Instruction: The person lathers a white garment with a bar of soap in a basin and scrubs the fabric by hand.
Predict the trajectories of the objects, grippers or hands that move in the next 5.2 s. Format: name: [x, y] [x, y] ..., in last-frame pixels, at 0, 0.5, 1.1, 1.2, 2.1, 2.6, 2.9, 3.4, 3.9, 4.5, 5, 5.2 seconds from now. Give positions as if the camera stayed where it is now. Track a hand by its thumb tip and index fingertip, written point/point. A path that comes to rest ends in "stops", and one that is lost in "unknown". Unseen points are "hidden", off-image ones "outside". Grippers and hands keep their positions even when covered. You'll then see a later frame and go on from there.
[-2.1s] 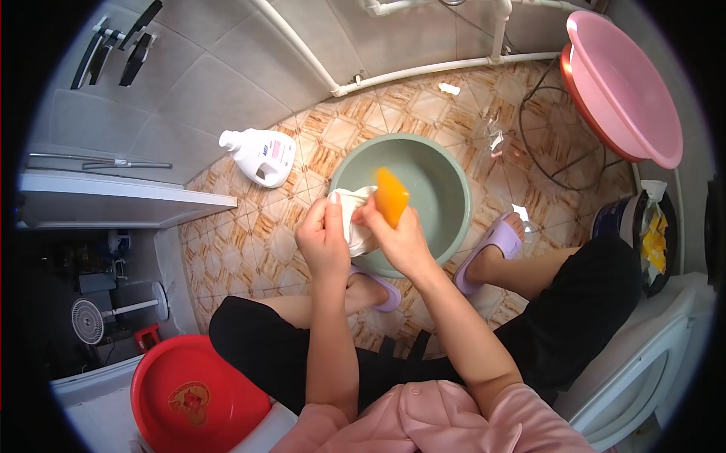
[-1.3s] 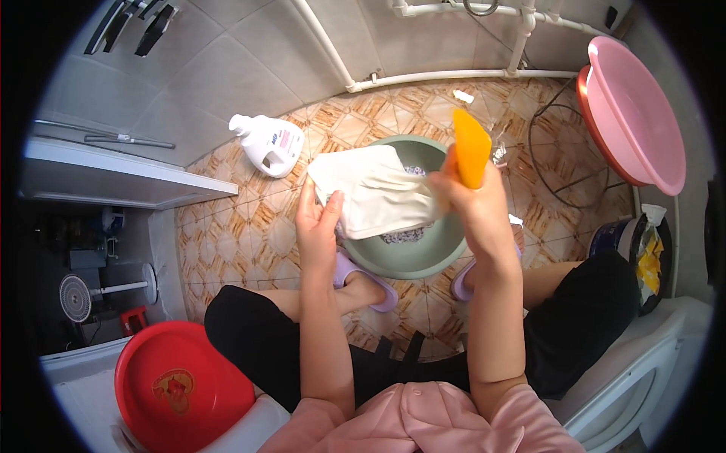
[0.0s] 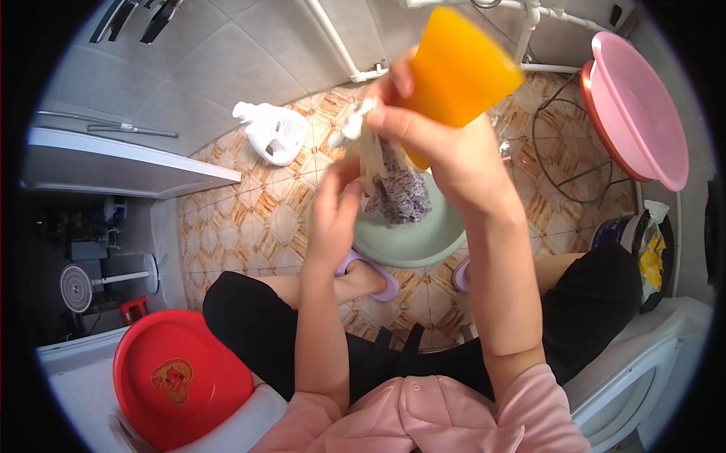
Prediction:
orange bar of soap: [456, 79] [499, 90] [524, 85] [492, 87] [396, 173] [344, 223] [347, 218] [455, 176] [433, 176] [362, 196] [361, 198] [405, 164]
white and purple floral garment: [389, 179] [411, 188] [423, 200] [408, 204] [397, 215] [415, 207] [422, 208] [402, 223] [387, 210] [427, 207] [429, 208] [410, 227]
left hand: [353, 186]/[353, 156] [350, 194]/[352, 201] [356, 254]/[360, 231] [348, 218]/[359, 209] [381, 203]/[404, 190] [369, 216]/[391, 196] [368, 215]/[392, 196] [381, 204]/[395, 197] [364, 201]/[371, 186] [381, 206]/[402, 194] [375, 213]/[394, 196] [382, 210]/[403, 196]
right hand: [375, 123]/[402, 95] [457, 97]/[470, 94] [451, 96]/[479, 82] [426, 105]/[453, 90] [384, 183]/[403, 154] [349, 229]/[363, 188] [353, 221]/[372, 185] [423, 195]/[437, 189] [405, 196]/[415, 192] [362, 209]/[381, 172] [361, 210]/[380, 174] [379, 189]/[406, 159]

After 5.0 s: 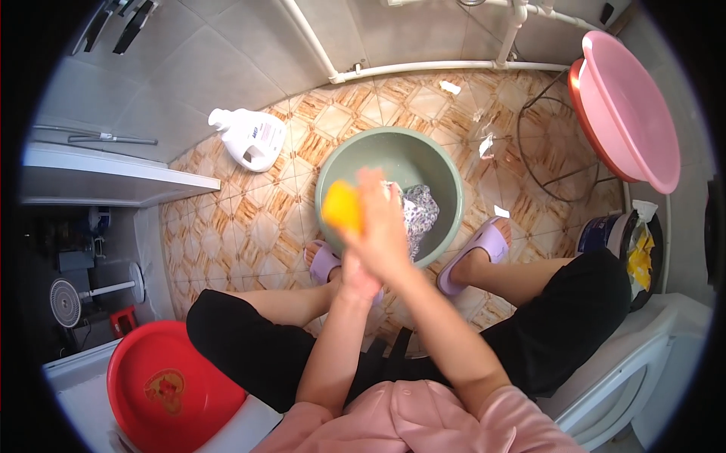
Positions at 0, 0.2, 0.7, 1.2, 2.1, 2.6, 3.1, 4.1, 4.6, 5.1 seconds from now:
orange bar of soap: [343, 207] [388, 170] [444, 175] [437, 183] [391, 169] [318, 234] [375, 172] [328, 214] [334, 223] [314, 227]
white and purple floral garment: [413, 215] [394, 235] [391, 230] [383, 229] [390, 230] [397, 216] [391, 241] [410, 220] [395, 227] [400, 226]
left hand: [358, 222]/[377, 203] [365, 219]/[386, 203] [351, 212]/[383, 199] [370, 219]/[374, 207] [356, 216]/[379, 202] [341, 222]/[364, 201] [358, 220]/[383, 205] [353, 221]/[382, 207] [330, 221]/[342, 198] [340, 224]/[354, 200]
right hand: [343, 220]/[362, 181] [361, 197]/[389, 165] [419, 174]/[414, 185] [397, 199]/[411, 187] [366, 192]/[391, 161] [324, 237]/[341, 193] [358, 197]/[382, 173] [332, 224]/[354, 197] [334, 232]/[341, 203] [328, 232]/[339, 198]

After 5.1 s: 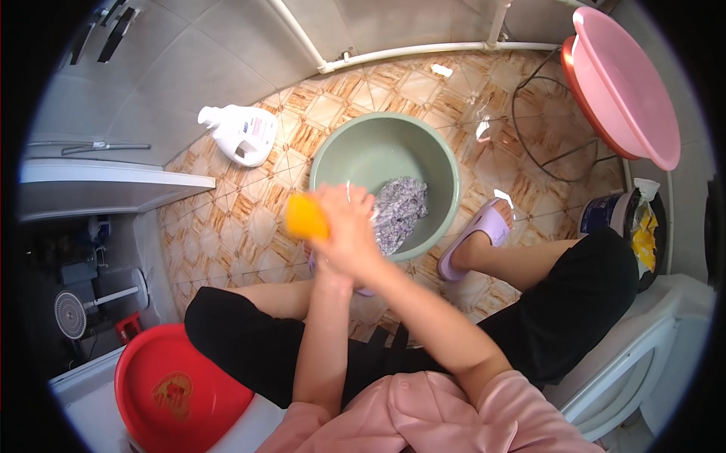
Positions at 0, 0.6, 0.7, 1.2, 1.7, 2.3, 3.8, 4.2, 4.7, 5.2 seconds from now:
orange bar of soap: [307, 217] [414, 158] [433, 152] [411, 171] [402, 164] [373, 154] [493, 131] [336, 202] [344, 176] [320, 200]
white and purple floral garment: [395, 212] [369, 211] [376, 209] [361, 217] [364, 204] [383, 219] [388, 200] [406, 185] [412, 209] [399, 203]
left hand: [334, 213]/[347, 188] [314, 194]/[346, 183] [325, 198]/[350, 192] [347, 206]/[333, 208] [341, 199]/[361, 184] [348, 207]/[370, 189] [351, 228]/[340, 196] [334, 207]/[353, 180] [345, 207]/[373, 189] [334, 206]/[360, 187]
right hand: [322, 221]/[331, 187] [378, 196]/[391, 175] [392, 188]/[408, 167] [393, 207]/[401, 190] [375, 180]/[387, 160] [351, 183]/[376, 147] [461, 136]/[465, 123] [359, 198]/[375, 160] [338, 204]/[359, 177] [331, 212]/[347, 186]

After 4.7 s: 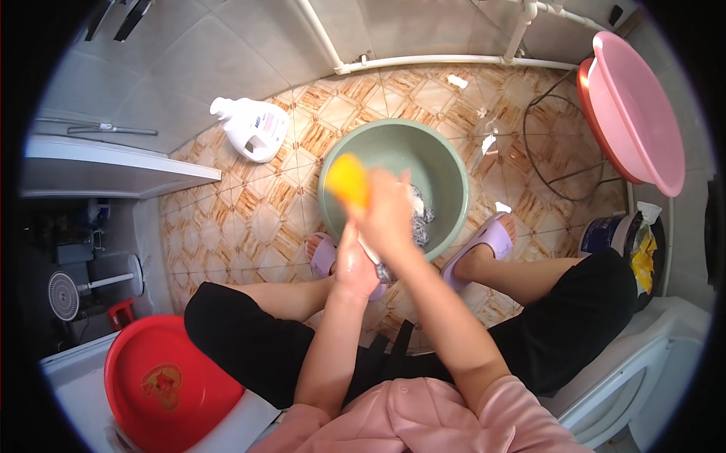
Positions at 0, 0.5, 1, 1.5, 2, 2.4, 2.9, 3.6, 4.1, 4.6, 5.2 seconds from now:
orange bar of soap: [348, 181] [323, 204] [438, 163] [319, 224] [406, 170] [478, 141] [366, 191] [347, 198] [318, 213] [382, 166] [490, 149]
white and purple floral garment: [415, 219] [402, 211] [378, 222] [391, 217] [399, 237] [403, 215] [419, 203] [405, 206] [392, 211] [372, 232] [410, 196]
left hand: [348, 213]/[377, 196] [337, 211]/[364, 194] [333, 199]/[367, 181] [326, 221]/[350, 194] [396, 235]/[396, 199] [383, 237]/[370, 234] [347, 214]/[364, 199] [321, 213]/[348, 188] [330, 212]/[355, 192] [327, 204]/[357, 185] [357, 230]/[368, 208]
right hand: [341, 209]/[364, 183] [334, 218]/[351, 192] [406, 173]/[422, 155] [334, 231]/[337, 188] [390, 182]/[404, 184] [441, 158]/[456, 160] [364, 204]/[376, 174] [325, 221]/[344, 174] [314, 229]/[338, 186] [359, 189]/[377, 182] [454, 156]/[460, 147]

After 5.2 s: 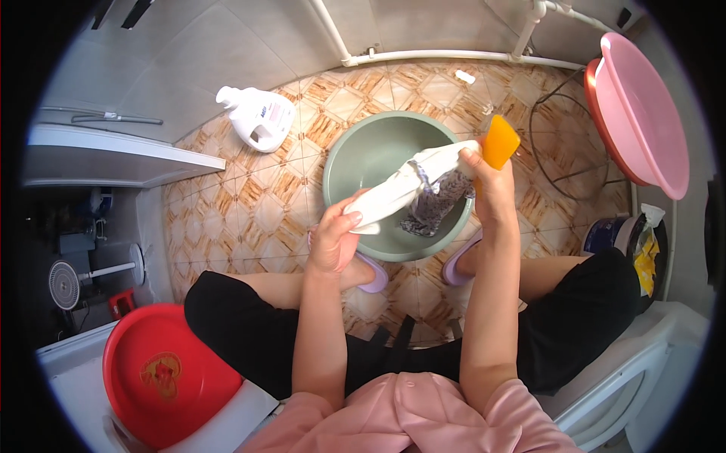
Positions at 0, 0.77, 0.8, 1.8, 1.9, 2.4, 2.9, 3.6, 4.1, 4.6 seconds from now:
orange bar of soap: [498, 144] [340, 203] [360, 182] [377, 160] [431, 158] [374, 189] [319, 249] [304, 241] [360, 173] [316, 213]
white and purple floral garment: [417, 187] [405, 195] [419, 195] [386, 219] [380, 203] [362, 192] [376, 193] [392, 200] [414, 210] [396, 199]
left hand: [363, 219]/[375, 198] [347, 209]/[365, 187] [355, 209]/[373, 190] [351, 203]/[378, 186] [342, 198]/[371, 180] [323, 191]/[348, 174] [316, 197]/[343, 180] [349, 202]/[382, 182] [340, 201]/[374, 179] [342, 206]/[367, 183]
right hand: [462, 148]/[468, 140] [342, 211]/[354, 172] [357, 194]/[374, 159] [361, 180]/[377, 163] [403, 164]/[416, 164] [360, 217]/[367, 199] [314, 257]/[324, 239] [321, 239]/[327, 182] [344, 204]/[368, 153] [323, 223]/[342, 171]

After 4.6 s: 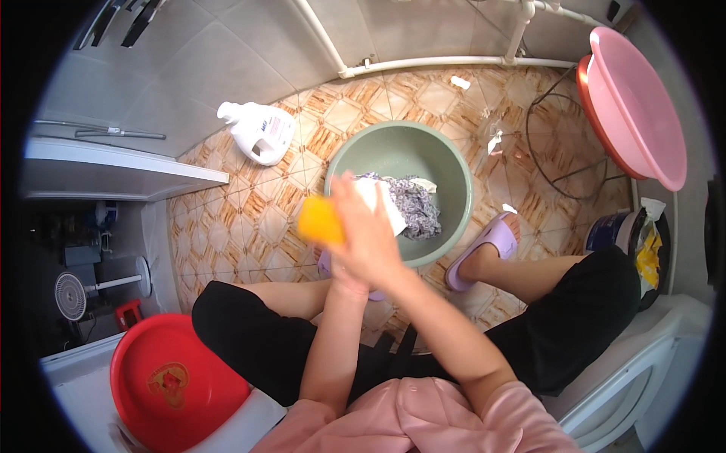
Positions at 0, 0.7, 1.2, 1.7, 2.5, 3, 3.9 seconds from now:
orange bar of soap: [322, 221] [335, 211] [458, 92] outside outside outside hidden
left hand: [348, 214]/[371, 191] [338, 214]/[366, 191] [401, 211]/[398, 199] [421, 205]/[418, 189] [429, 213]/[422, 182] [425, 212]/[419, 185] [356, 191]/[371, 185]
right hand: [328, 230]/[346, 180] [348, 214]/[365, 176] [432, 99]/[433, 91] unknown

